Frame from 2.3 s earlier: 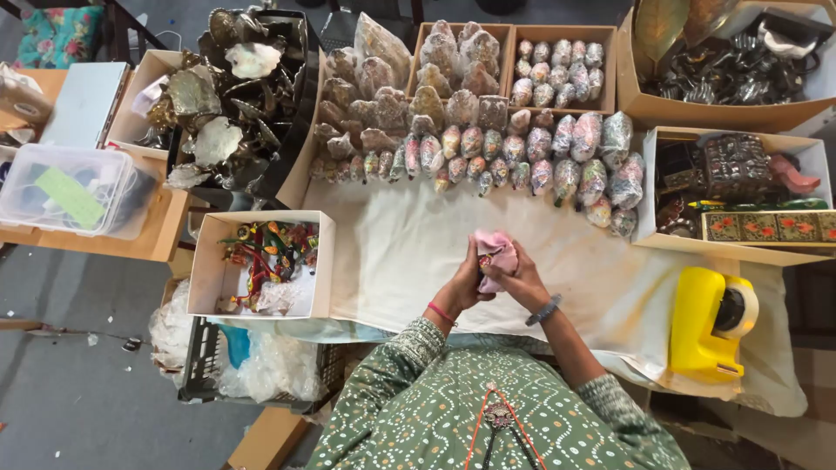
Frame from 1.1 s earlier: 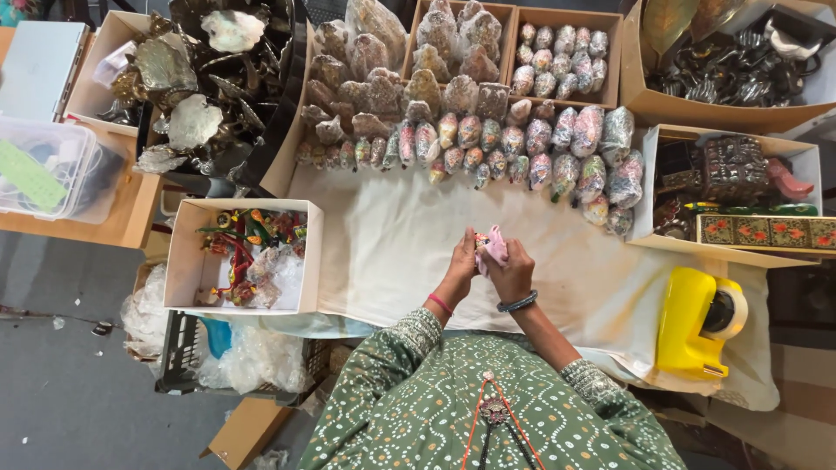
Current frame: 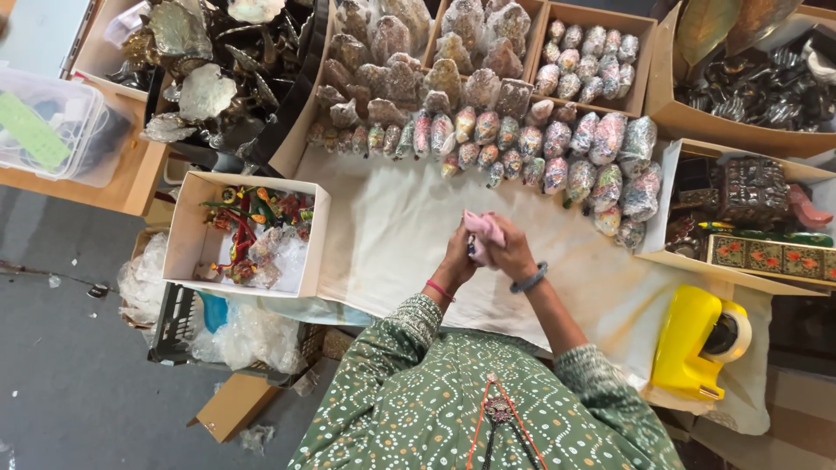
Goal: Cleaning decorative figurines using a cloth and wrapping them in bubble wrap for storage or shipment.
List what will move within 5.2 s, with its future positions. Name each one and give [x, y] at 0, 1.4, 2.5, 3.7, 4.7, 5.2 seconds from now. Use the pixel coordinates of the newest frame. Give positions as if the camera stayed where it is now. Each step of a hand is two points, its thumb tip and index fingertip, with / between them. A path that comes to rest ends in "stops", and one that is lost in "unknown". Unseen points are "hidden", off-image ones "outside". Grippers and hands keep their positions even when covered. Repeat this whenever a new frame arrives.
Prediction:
pink cloth: [485, 231] [515, 229] [486, 234] [509, 227] [500, 232] [519, 238]
small painted elephant figurine: [472, 244] [498, 226] [473, 236] [496, 228] [492, 226] [502, 230]
left hand: [469, 213]/[490, 219] [497, 234]/[496, 215] [480, 242]/[473, 229] [488, 228]/[498, 227] [486, 230]/[494, 230] [492, 233]/[503, 238]
right hand: [482, 236]/[479, 221] [507, 227]/[513, 218] [484, 243]/[486, 223] [499, 232]/[507, 222] [492, 231]/[504, 215] [512, 247]/[519, 221]

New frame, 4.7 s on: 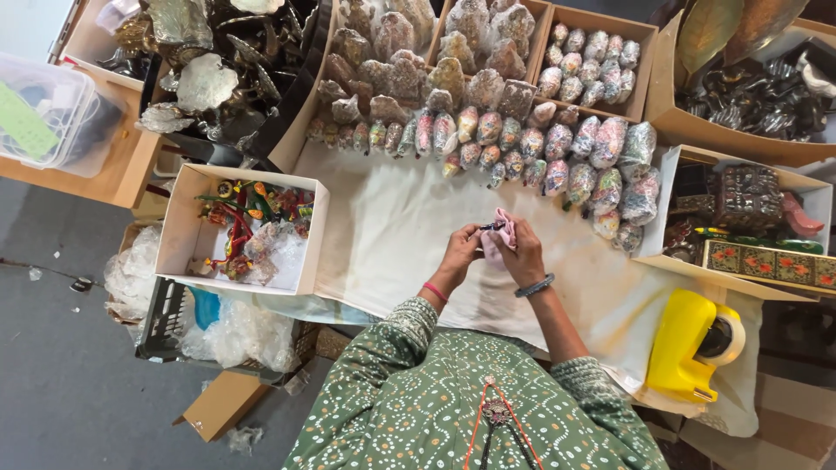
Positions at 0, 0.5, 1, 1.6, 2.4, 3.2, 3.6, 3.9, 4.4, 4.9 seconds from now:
pink cloth: [500, 232] [518, 239] [495, 247] [507, 240] [500, 265] [482, 226] [519, 230] [503, 241] [507, 246] [500, 233]
small painted elephant figurine: [491, 226] [501, 230] [491, 229] [484, 220] [480, 206] [477, 221] [475, 228] [478, 235] [485, 249] [494, 219]
left hand: [483, 230]/[491, 230] [491, 233]/[501, 238] [484, 236]/[493, 235] [494, 228]/[495, 213] [477, 214]/[476, 196] [474, 212]/[485, 200] [467, 209]/[485, 212] [483, 215]/[500, 239] [475, 220]/[496, 239] [480, 218]/[503, 218]
right hand: [493, 231]/[505, 216] [511, 248]/[518, 222] [481, 246]/[498, 236] [495, 240]/[506, 233] [508, 262]/[503, 245] [478, 230]/[483, 203] [513, 237]/[517, 218] [493, 234]/[502, 231] [504, 240]/[509, 233] [492, 235]/[508, 210]

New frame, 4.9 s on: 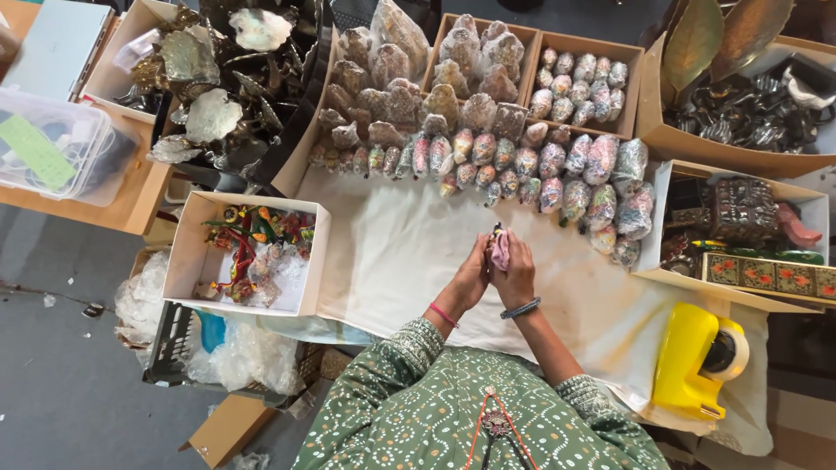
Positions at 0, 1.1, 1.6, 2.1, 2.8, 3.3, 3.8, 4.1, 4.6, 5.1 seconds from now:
pink cloth: [500, 251] [517, 264] [526, 262] [479, 248] [491, 250] [505, 246] [494, 266] [497, 253] [494, 270] [497, 275]
small painted elephant figurine: [494, 238] [490, 242] [471, 250] [462, 260] [469, 254] [484, 245] [483, 255] [482, 259] [484, 250] [487, 256]
left hand: [481, 236]/[503, 236] [490, 242]/[484, 231] [474, 263]/[467, 242] [471, 264]/[468, 250] [471, 260]/[466, 249] [477, 246]/[483, 243] [475, 243]/[488, 239] [473, 241]/[490, 248] [477, 238]/[473, 230] [487, 247]/[487, 243]
right hand: [492, 252]/[507, 228] [507, 253]/[519, 256] [524, 286]/[527, 265] [485, 259]/[480, 244] [493, 258]/[492, 243] [505, 256]/[507, 240] [485, 273]/[493, 267] [494, 266]/[496, 245] [491, 280]/[486, 266] [490, 280]/[492, 270]

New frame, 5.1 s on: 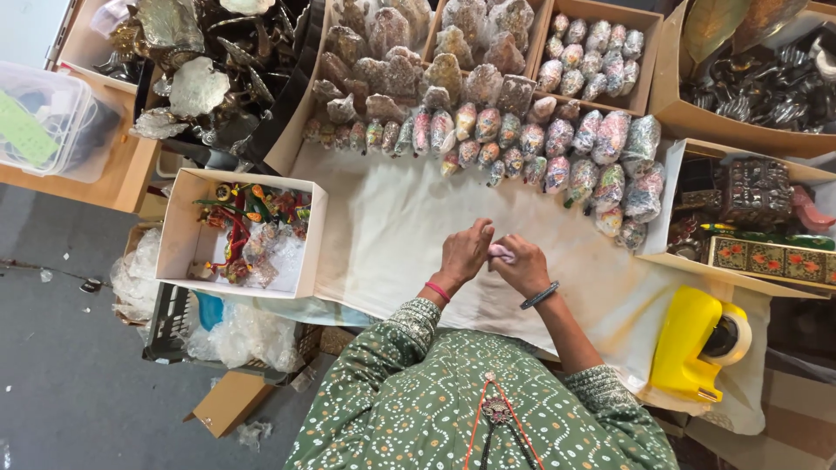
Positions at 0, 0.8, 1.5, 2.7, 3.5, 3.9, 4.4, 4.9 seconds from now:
pink cloth: [500, 253] [505, 236] [499, 232] [528, 224] [533, 213] [513, 226] [516, 235] [512, 241]
left hand: [491, 226]/[490, 221] [492, 221]/[498, 222] [480, 220]/[498, 217] [473, 217]/[477, 213] [496, 227]/[490, 222] [499, 240]/[496, 211] [496, 234]/[499, 223] [495, 225]/[495, 210]
right hand: [493, 259]/[495, 248] [504, 245]/[504, 224] [483, 248]/[505, 215] [521, 241]/[525, 224] [533, 220]/[543, 208] [513, 229]/[510, 221] [511, 240]/[515, 226] [502, 243]/[507, 225]

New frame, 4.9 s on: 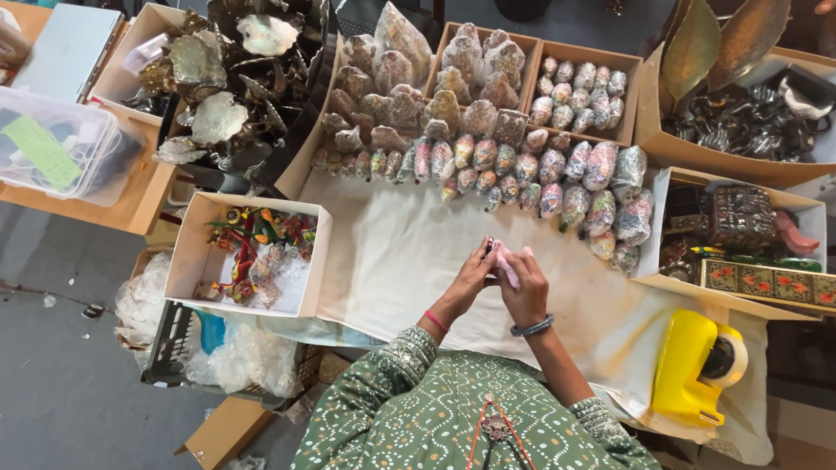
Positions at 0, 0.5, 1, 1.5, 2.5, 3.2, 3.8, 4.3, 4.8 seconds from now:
pink cloth: [509, 266] [510, 256] [511, 259] [511, 256] [514, 262] [510, 252] [520, 259] [519, 253] [516, 247]
right hand: [500, 268]/[505, 251] [499, 267]/[510, 239] [495, 268]/[506, 244] [510, 267]/[513, 246] [520, 271]/[516, 251] [505, 262]/[505, 246] [520, 268]/[518, 251] [504, 257]/[510, 245] [506, 254]/[516, 230]

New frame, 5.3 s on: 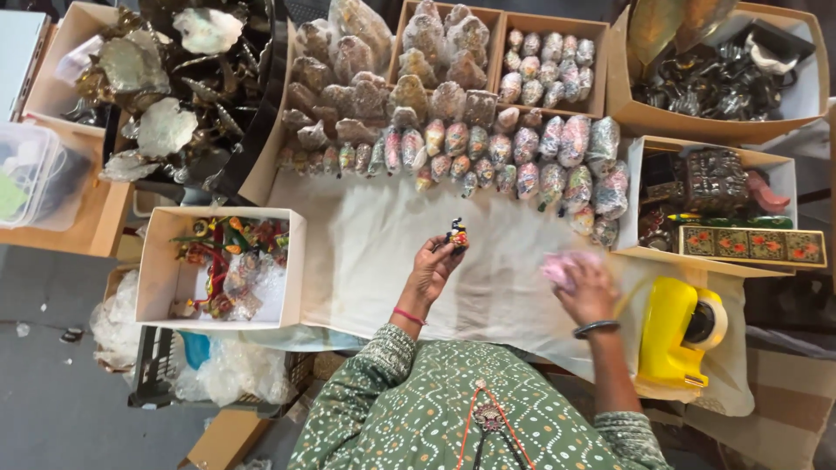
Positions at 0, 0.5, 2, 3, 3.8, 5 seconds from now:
pink cloth: [564, 269] [592, 286] stops
small painted elephant figurine: [457, 235] [494, 241] [491, 233] stops
piece of clear bubble wrap: [244, 277] [244, 277] [261, 243] [461, 263] [451, 274] [463, 263]
left hand: [449, 246]/[443, 238] [476, 262]/[475, 246] [282, 249]/[283, 233] [426, 234]/[434, 233] [435, 237]/[410, 199] [451, 246]/[452, 250]
right hand: [556, 289]/[564, 262] [489, 254]/[493, 241] [469, 260]/[489, 244] [495, 247]/[494, 250] [473, 262]/[472, 268] [481, 262]/[486, 274]

